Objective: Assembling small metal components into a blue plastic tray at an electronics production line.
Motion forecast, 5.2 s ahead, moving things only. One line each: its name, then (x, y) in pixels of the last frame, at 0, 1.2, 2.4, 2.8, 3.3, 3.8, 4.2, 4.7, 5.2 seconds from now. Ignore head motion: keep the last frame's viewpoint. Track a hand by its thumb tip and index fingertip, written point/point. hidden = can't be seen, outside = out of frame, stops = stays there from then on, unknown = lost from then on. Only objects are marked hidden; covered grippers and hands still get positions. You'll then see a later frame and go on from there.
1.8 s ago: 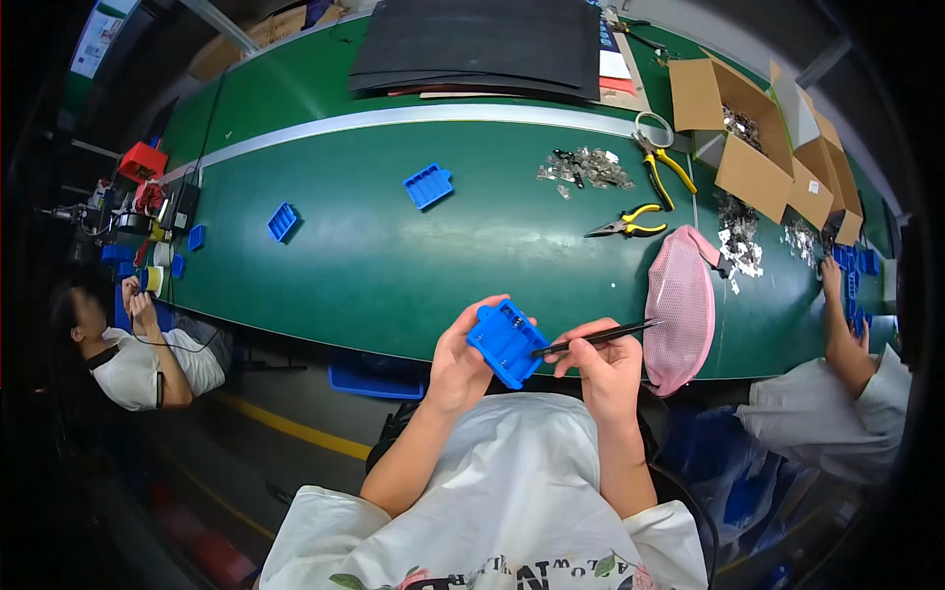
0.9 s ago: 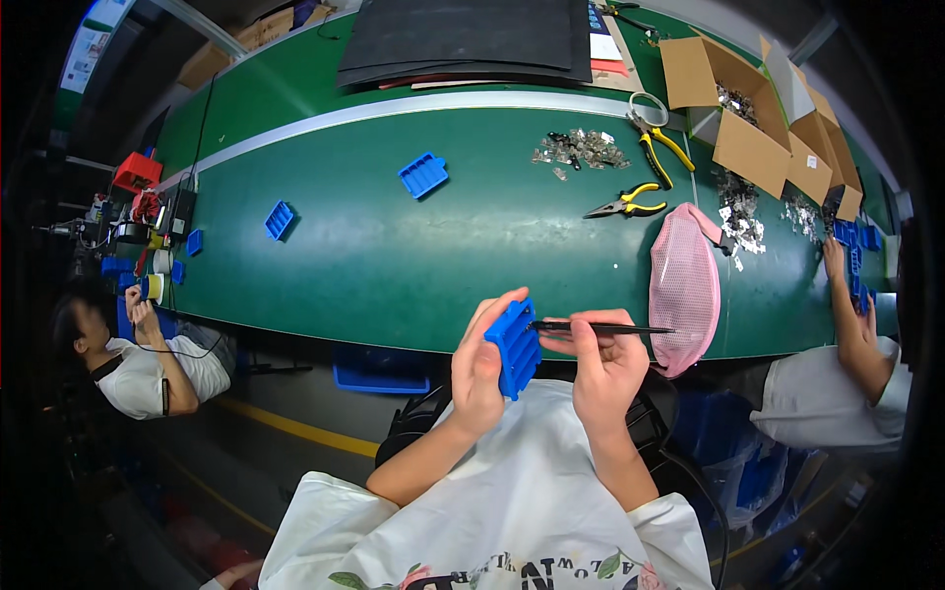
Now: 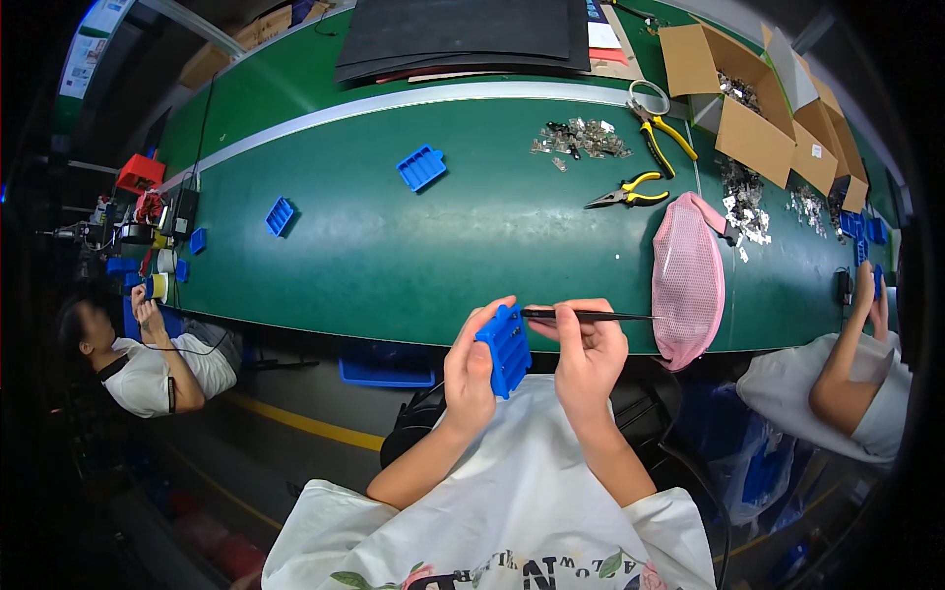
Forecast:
blue plastic battery tray: (505, 350) (518, 280) (628, 278) (631, 275) (625, 296) (620, 309) (599, 319) (539, 306) (539, 307)
black tweezers: (589, 316) (594, 258) (593, 248) stops
small metal spring contact: hidden hidden (549, 161) (545, 153) (611, 263) (610, 278) hidden hidden hidden
left hand: (478, 338)/(504, 306) (459, 265)/(514, 233) (556, 172)/(544, 160) (552, 166)/(549, 162) (602, 270)/(604, 260) (602, 284)/(598, 275) (588, 285)/(593, 299) (541, 314)/(523, 274) (551, 336)/(530, 270)
right hand: (567, 307)/(560, 307) (596, 275)/(609, 260) (642, 291)/(643, 276) (646, 286)/(644, 272) (634, 301)/(642, 286) (624, 314)/(635, 296) (607, 325)/(613, 307) (578, 293)/(570, 294) (553, 288)/(539, 295)

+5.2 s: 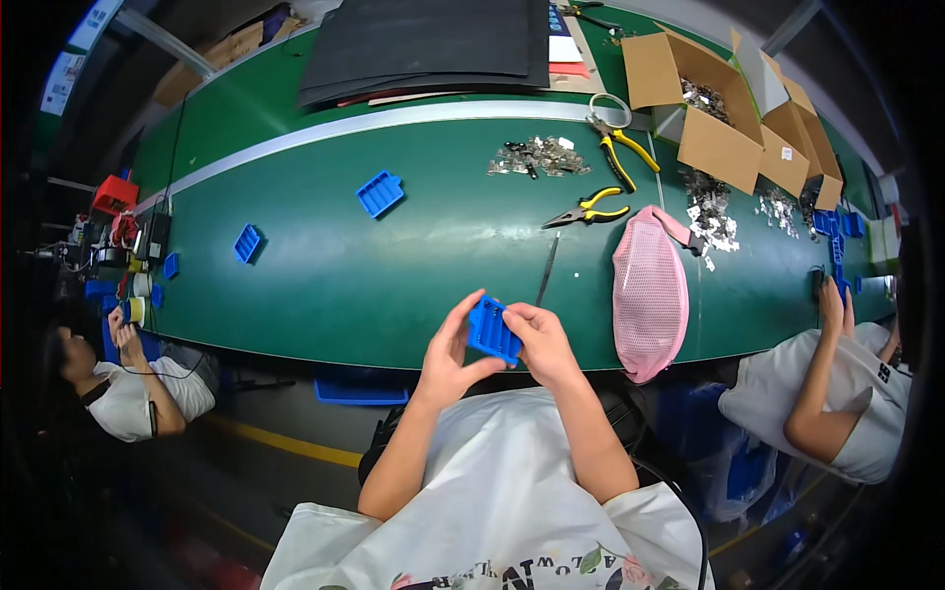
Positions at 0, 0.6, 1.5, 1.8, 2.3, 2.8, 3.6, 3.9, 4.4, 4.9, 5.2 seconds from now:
blue plastic battery tray: (495, 330) (468, 322) (464, 349) (464, 353) (468, 358) (462, 352) (448, 355) (457, 358) (452, 365) stops
black tweezers: (548, 271) (567, 283) (556, 353) (557, 356) (555, 366) (543, 354) (535, 377) (540, 376) (538, 371) (543, 381) (542, 382)
left hand: (506, 360)/(484, 296) (466, 333)/(458, 281) (433, 362)/(457, 297) (437, 369)/(460, 300) (449, 369)/(461, 307) (439, 357)/(456, 308) (428, 367)/(439, 306) (436, 365)/(445, 310) (432, 369)/(446, 318) stops
right hand: (508, 311)/(495, 318) (565, 270)/(574, 282) (564, 334)/(557, 340) (566, 338)/(551, 343) (546, 352)/(539, 354) (538, 337)/(527, 345) (521, 361)/(517, 366) (524, 362)/(516, 367) (534, 356)/(524, 359) (538, 366)/(528, 366) (535, 367)/(524, 367)

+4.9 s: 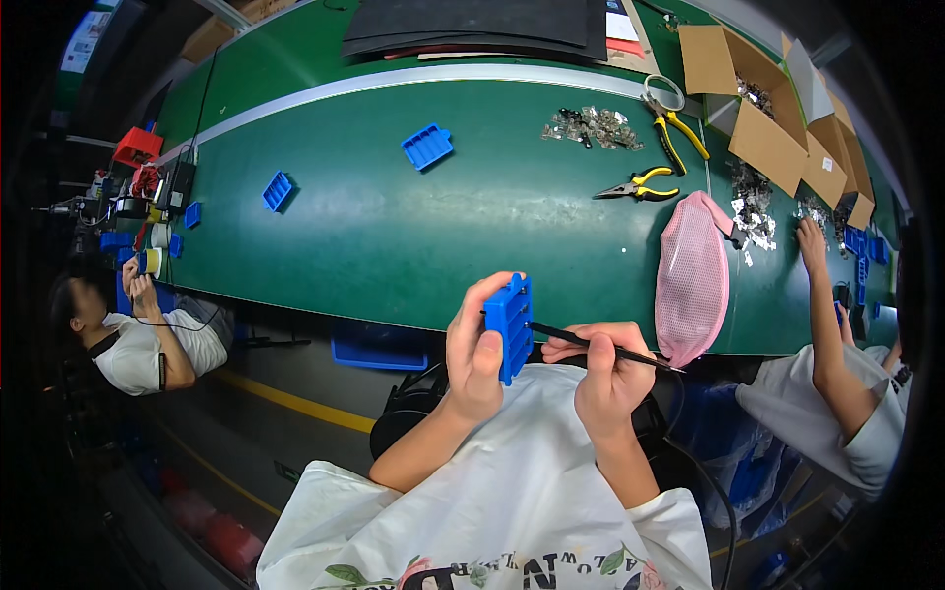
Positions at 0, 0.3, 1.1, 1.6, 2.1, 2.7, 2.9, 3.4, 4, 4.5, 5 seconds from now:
blue plastic battery tray: (511, 327) (511, 327) (499, 321) (494, 302) (521, 317) (528, 313) (531, 314) (532, 313) (539, 320) (546, 324) (553, 324)
black tweezers: (604, 348) (604, 349) (644, 285) (645, 297) (581, 364) (584, 361) (587, 359) (585, 374) (589, 352) (605, 350) (609, 367)
left hand: (493, 333)/(504, 276) (493, 331)/(504, 275) (460, 300)/(522, 279) (457, 277)/(518, 259) (473, 301)/(529, 274) (476, 297)/(537, 270) (479, 298)/(541, 272) (487, 298)/(535, 267) (494, 302)/(546, 276) (501, 306)/(547, 277) (506, 309)/(551, 282)
right hand: (597, 333)/(584, 333) (595, 333)/(582, 333) (645, 271)/(636, 288) (656, 287)/(638, 293) (566, 347)/(546, 352) (585, 349)/(560, 353) (590, 346)/(566, 351) (556, 356)/(552, 361) (589, 335)/(566, 345) (595, 332)/(578, 338) (576, 347)/(574, 351)

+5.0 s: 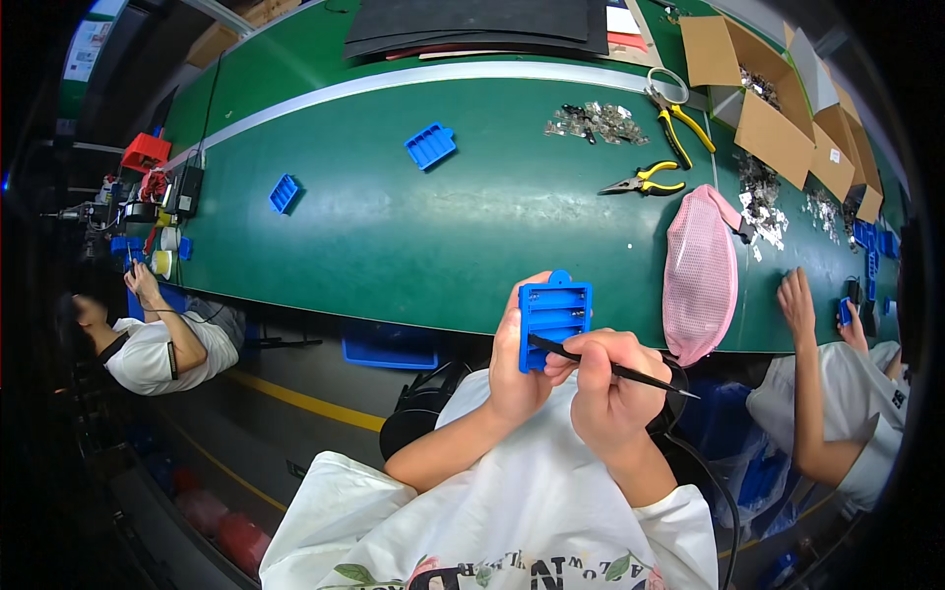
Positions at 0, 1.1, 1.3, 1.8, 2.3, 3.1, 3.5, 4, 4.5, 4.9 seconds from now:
blue plastic battery tray: (555, 323) (550, 335) (550, 336) (558, 348) (561, 356) (549, 343) (541, 378) (544, 361) (543, 365) (541, 369)
black tweezers: (610, 367) (607, 368) (595, 385) (629, 359) (625, 376) (604, 240) (557, 229) stops
left hand: (507, 308)/(554, 279) (499, 316)/(552, 288) (501, 316)/(556, 292) (505, 325)/(559, 295) (511, 337)/(562, 305) (530, 349)/(539, 314) (528, 375)/(531, 359) (530, 366)/(533, 346) (535, 355)/(537, 349) (533, 353)/(539, 351)
right hand: (577, 346)/(575, 350) (570, 342)/(566, 347) (562, 354)/(560, 356) (605, 333)/(585, 337) (595, 346)/(577, 348) (608, 271)/(631, 250) (551, 387)/(545, 358) (553, 372)/(551, 358) (548, 361)/(547, 354) (547, 365)/(545, 356)

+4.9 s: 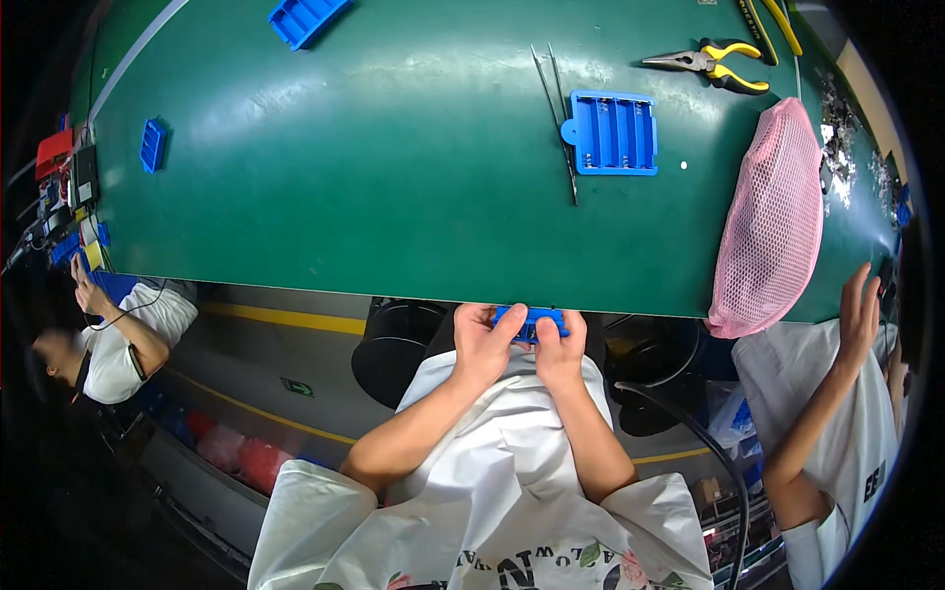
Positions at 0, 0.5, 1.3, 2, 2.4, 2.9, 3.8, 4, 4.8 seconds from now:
blue plastic battery tray: (530, 323) (534, 331) (534, 324) (522, 385) (539, 412) (557, 332) (561, 329) (557, 329) (181, 192)
left hand: (519, 304)/(526, 299) (519, 326)/(526, 299) (521, 324)/(534, 322) (503, 339)/(493, 324) (531, 384)/(524, 340) (539, 315)/(535, 293) (545, 312)/(546, 293) (541, 307)/(545, 293) (231, 187)/(206, 178)
right hand: (538, 316)/(536, 298) (534, 324)/(529, 313) (543, 327)/(537, 326) (557, 329)/(548, 313) (538, 395)/(538, 363) (567, 301)/(564, 281) (557, 310)/(554, 290) (556, 309)/(555, 293) (658, 168)/(674, 163)

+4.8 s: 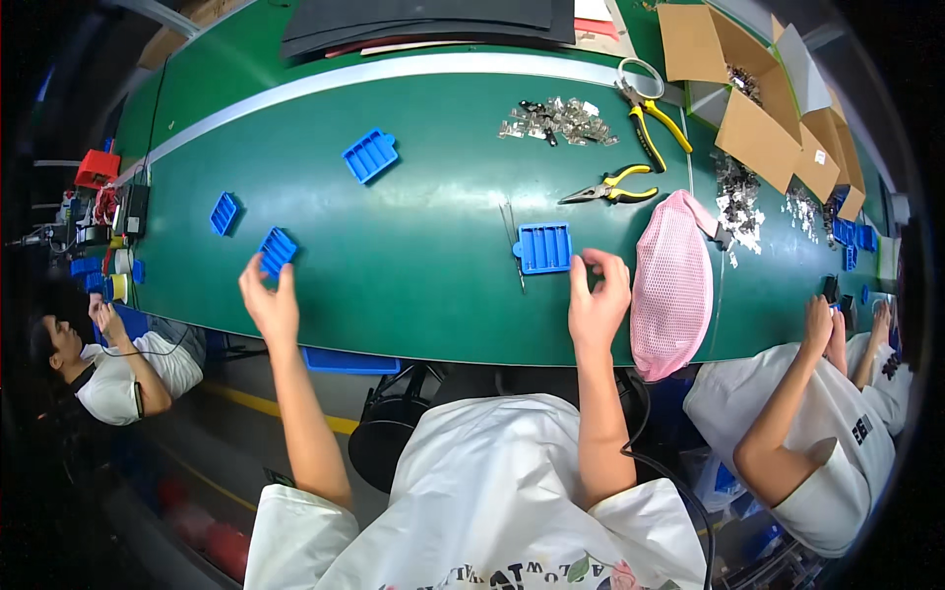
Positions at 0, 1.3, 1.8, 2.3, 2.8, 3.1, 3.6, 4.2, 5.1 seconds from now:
blue plastic battery tray: (276, 254) (238, 241) stops
black tweezers: (514, 245) (550, 342) (514, 350) (499, 359) (510, 354) (500, 355) (503, 358) (523, 361) (515, 374)
blue plastic battery tray: (543, 249) (435, 356) (417, 395) (407, 404) (424, 400) (409, 381) (413, 391) (415, 365) (420, 385)
left hand: (293, 265)/(272, 254) (457, 407)/(427, 294) (377, 396)/(435, 326) (395, 408)/(431, 331) (411, 394)/(432, 333) (398, 371)/(424, 322) (410, 396)/(420, 329) (407, 353)/(418, 313) (416, 383)/(424, 329)
right hand: (576, 264)/(587, 259) (582, 322)/(557, 315) (526, 329)/(515, 331) (517, 336)/(507, 337) (508, 335)/(496, 336) (514, 333)/(497, 335) (513, 339)/(499, 341) (533, 344)/(521, 340) (506, 358)/(500, 358)

